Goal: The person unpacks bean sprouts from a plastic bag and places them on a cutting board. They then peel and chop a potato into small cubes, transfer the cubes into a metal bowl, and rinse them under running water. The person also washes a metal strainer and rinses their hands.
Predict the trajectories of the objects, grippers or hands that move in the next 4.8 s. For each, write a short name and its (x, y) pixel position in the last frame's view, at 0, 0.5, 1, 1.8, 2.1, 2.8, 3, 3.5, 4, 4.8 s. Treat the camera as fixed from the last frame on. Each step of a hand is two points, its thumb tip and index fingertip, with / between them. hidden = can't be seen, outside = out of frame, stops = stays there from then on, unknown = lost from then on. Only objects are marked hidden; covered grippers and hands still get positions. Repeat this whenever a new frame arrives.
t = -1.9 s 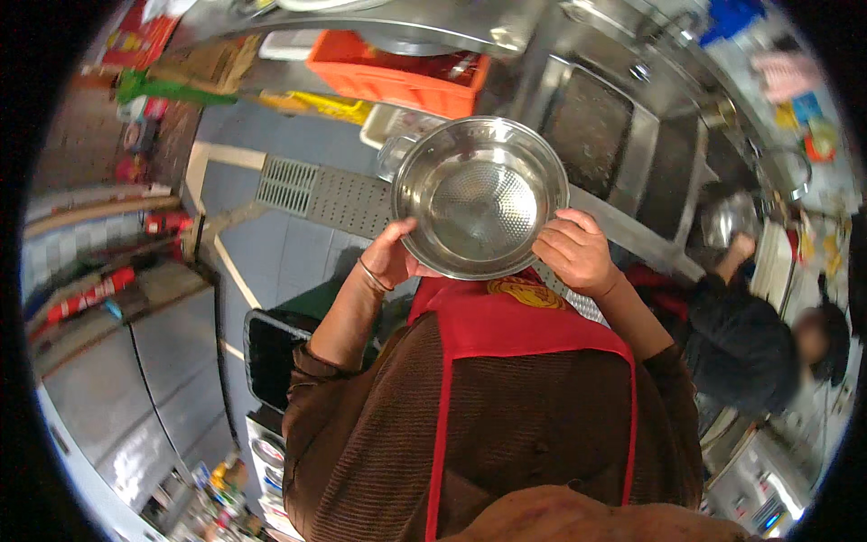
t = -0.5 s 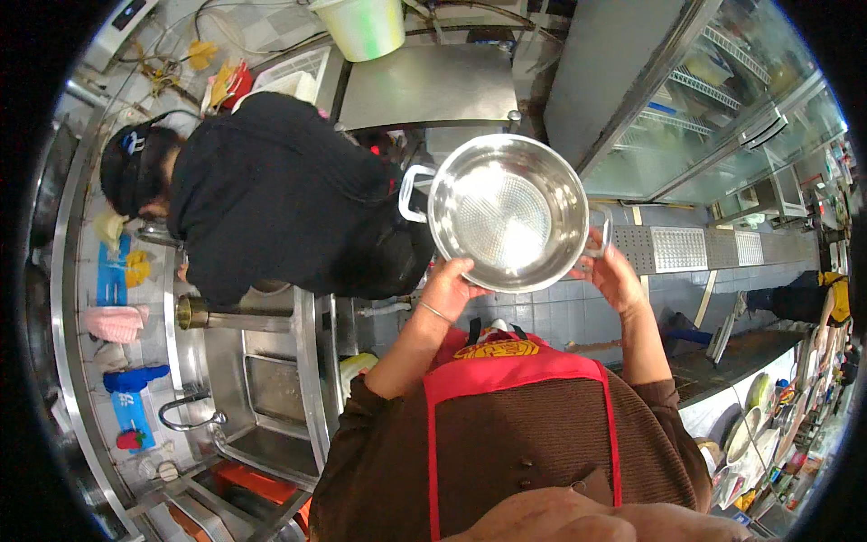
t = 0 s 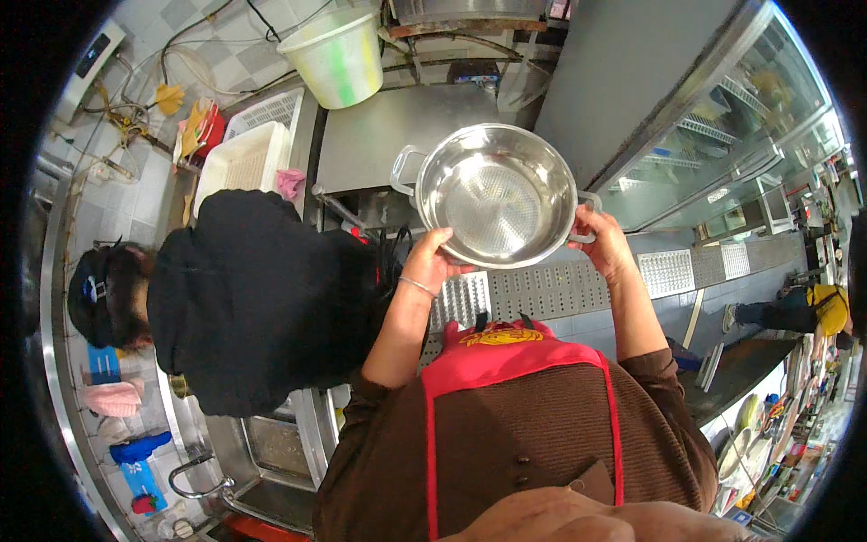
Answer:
two-handled steel pot: (496, 195) (504, 64) (485, 16) (488, 35) (505, 41) (494, 56) (480, 56) (472, 70) (420, 325) outside
left hand: (443, 227)/(460, 225) (411, 67)/(379, 59) outside outside (359, 54)/(351, 55) (412, 90)/(412, 95) (399, 93)/(405, 98) (392, 134)/(416, 137) (339, 410)/(383, 410) outside
right hand: (583, 209)/(573, 212) (557, 125)/(549, 122) (517, 67)/(512, 64) (522, 89)/(517, 85) (546, 100)/(541, 95) (548, 108)/(543, 105) (538, 107)/(530, 104) (536, 80)/(523, 79) (424, 144)/(406, 158) (412, 348)/(415, 357)

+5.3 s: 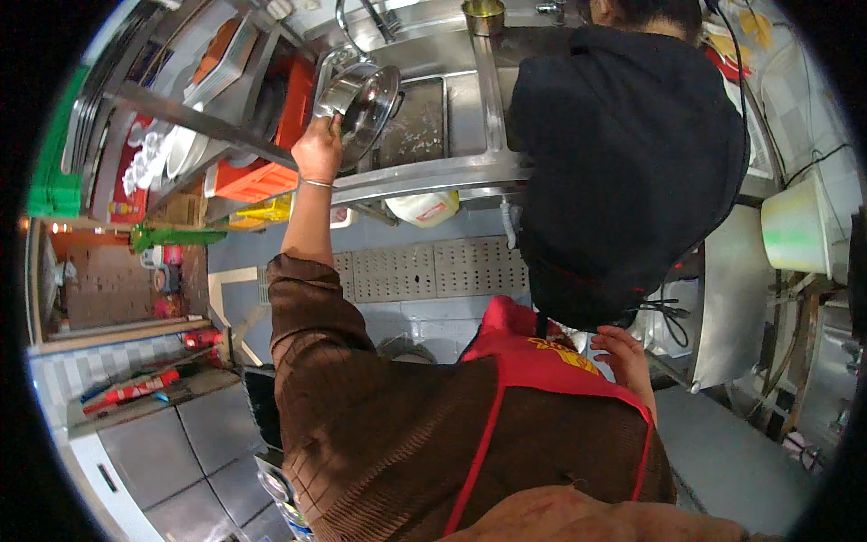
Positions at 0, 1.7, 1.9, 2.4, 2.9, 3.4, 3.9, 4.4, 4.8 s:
two-handled steel pot: (360, 112) (669, 415) (702, 384) (742, 345) (754, 348) stops
left hand: (338, 117)/(329, 125) (644, 382)/(639, 383) (673, 350)/(671, 363) (711, 355)/(714, 355) (676, 370)/(677, 365) (467, 369)/(462, 368) (522, 359)/(525, 353) (479, 401)/(478, 400) (454, 382)/(454, 382)
right hand: (610, 340)/(602, 329) (651, 487)/(651, 476) (654, 493)/(654, 483) (686, 478)/(687, 467) unknown

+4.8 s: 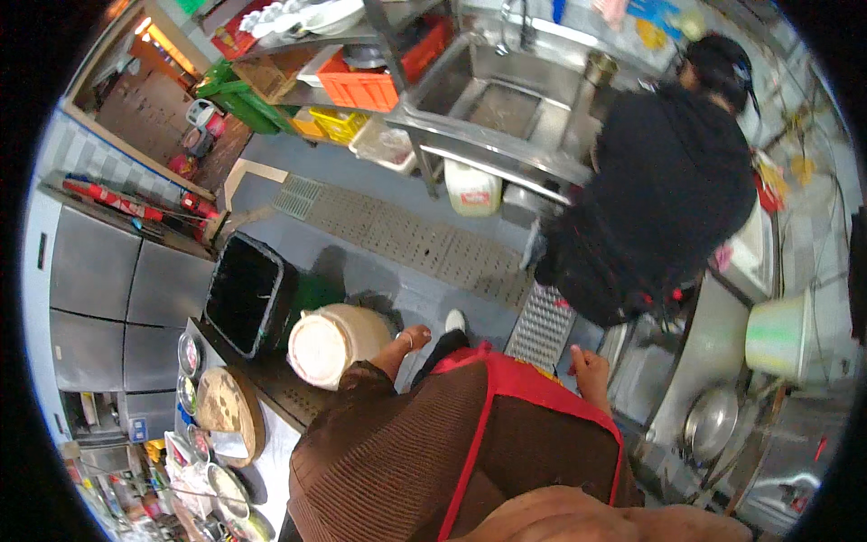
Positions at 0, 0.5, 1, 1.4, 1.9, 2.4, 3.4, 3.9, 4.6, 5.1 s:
small steel bowl: hidden (293, 29) (293, 29) (301, 29) (275, 57) (362, 128) (572, 344) (602, 378) (673, 471) (730, 458)
potato cubes: hidden (295, 29) (295, 29) (306, 30) (279, 58) (378, 141) (562, 342) (587, 369) (664, 472) (713, 419)
left hand: (426, 338)/(425, 340) (377, 289)/(376, 289) (357, 271)/(360, 276) (339, 260)/(342, 267) (338, 272)/(340, 280) (332, 211)/(347, 212) (534, 344)/(544, 328) (561, 361)/(575, 347) (518, 336)/(522, 327) (412, 332)/(415, 325)
right hand: (572, 349)/(572, 364) (429, 197)/(430, 183) (309, 76)/(308, 82) (304, 36)/(304, 45) (295, 67)/(295, 71) (399, 149)/(397, 158) (581, 357)/(585, 352) (593, 443)/(596, 448) (659, 486)/(653, 481) (713, 468)/(713, 479)

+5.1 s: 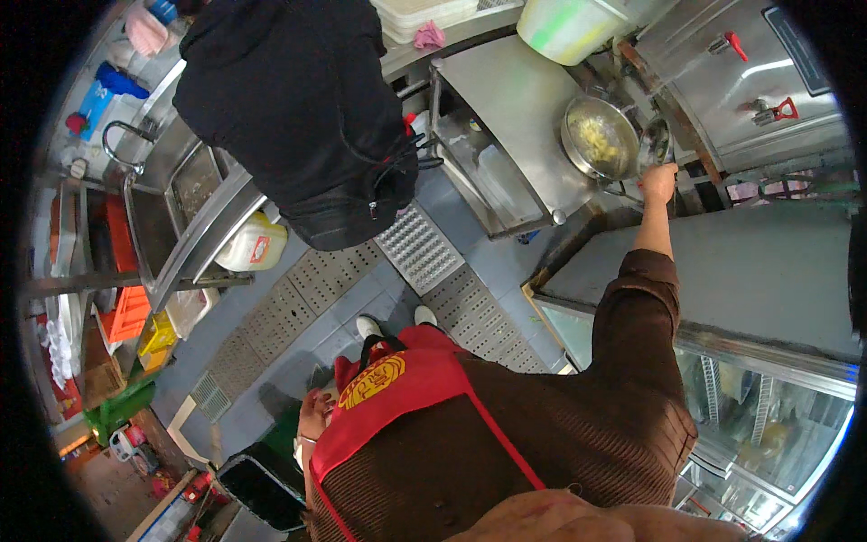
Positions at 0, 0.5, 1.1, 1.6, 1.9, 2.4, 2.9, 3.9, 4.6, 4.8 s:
small steel bowl: (654, 144) (612, 175) (444, 255) (454, 275) (453, 285) (382, 313) (263, 311) (180, 227) (176, 179) (180, 185)
sink faucet handle: hidden hidden hidden hidden hidden hidden hidden (137, 134) (152, 126) (154, 124)
left hand: (320, 396)/(318, 388) (334, 353)/(337, 347) (409, 255)/(424, 265) (420, 280)/(435, 282) (426, 292)/(436, 297) (363, 335)/(366, 328) (257, 343)/(265, 332) (174, 243)/(181, 236) (172, 193)/(175, 189) (177, 198)/(181, 193)
right hand: (652, 166)/(665, 171) (614, 206)/(609, 209) (484, 248)/(490, 233) (435, 323)/(454, 309) (472, 284)/(481, 305) (639, 138)/(626, 139) (375, 288)/(390, 300) (161, 141)/(159, 135) (158, 130)/(152, 126) (169, 136)/(165, 131)

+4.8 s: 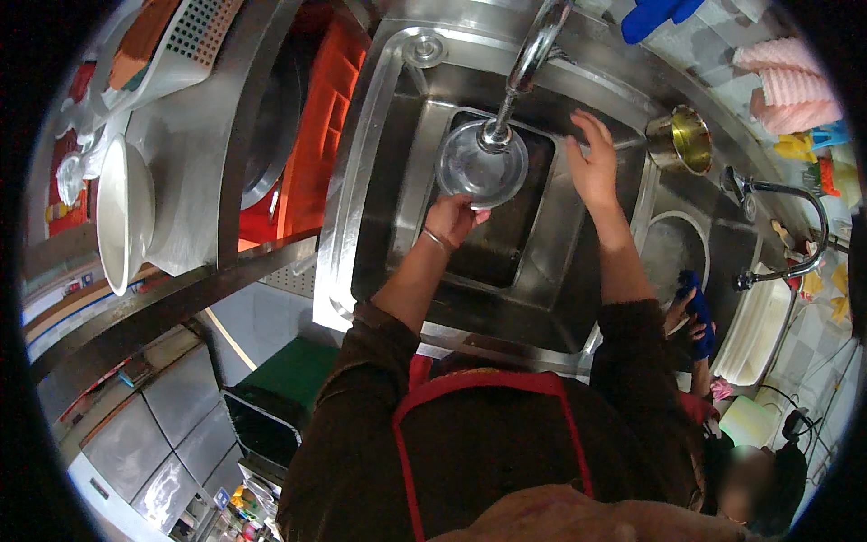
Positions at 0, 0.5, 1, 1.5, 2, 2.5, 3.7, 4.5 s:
small steel bowl: (482, 164) (465, 156) (484, 167) (472, 176) (489, 240) (201, 167) (177, 161) (177, 161)
left hand: (471, 194)/(476, 182) (460, 183)/(460, 176) (467, 190)/(467, 184) (454, 204)/(449, 194) (451, 261)/(465, 230) (223, 203)/(232, 186) (488, 129)/(493, 127) (478, 129)/(502, 129)
right hand: (574, 139)/(578, 119) (556, 179)/(558, 169) (571, 90)/(562, 89) (559, 42)/(552, 51) (496, 207)/(476, 206) (519, 208)/(506, 210) (574, 92)/(573, 80) (472, 147)/(482, 133)

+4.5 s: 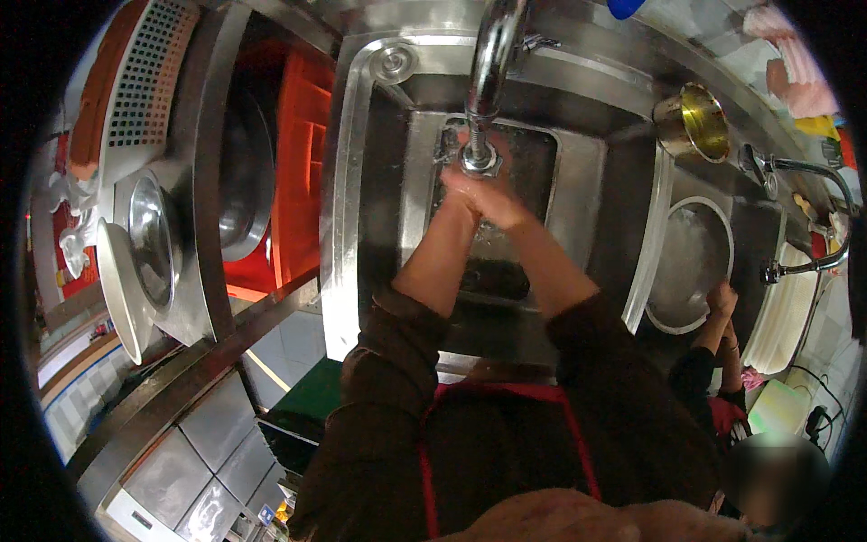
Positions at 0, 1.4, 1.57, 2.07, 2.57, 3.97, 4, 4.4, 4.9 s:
small steel bowl: (153, 241) (153, 241) (153, 241) (263, 195) (331, 416) outside outside outside outside
steel bowl of chopped chili and onion: hidden hidden hidden (299, 516) (299, 516) (300, 511) (299, 512) outside outside
left hand: (465, 137)/(491, 132) (421, 309)/(403, 282) (374, 358)/(356, 339) (363, 424)/(354, 417) (329, 462)/(328, 448) (371, 530)/(373, 527) (371, 530)/(373, 527) (370, 532)/(377, 533) outside
right hand: (461, 158)/(471, 139) (407, 244)/(397, 216) (281, 221)/(248, 192) (322, 167)/(342, 131) (358, 389)/(359, 378) (298, 492)/(301, 487) (298, 492)/(301, 488) (316, 525)/(319, 523) (336, 530)/(337, 539)

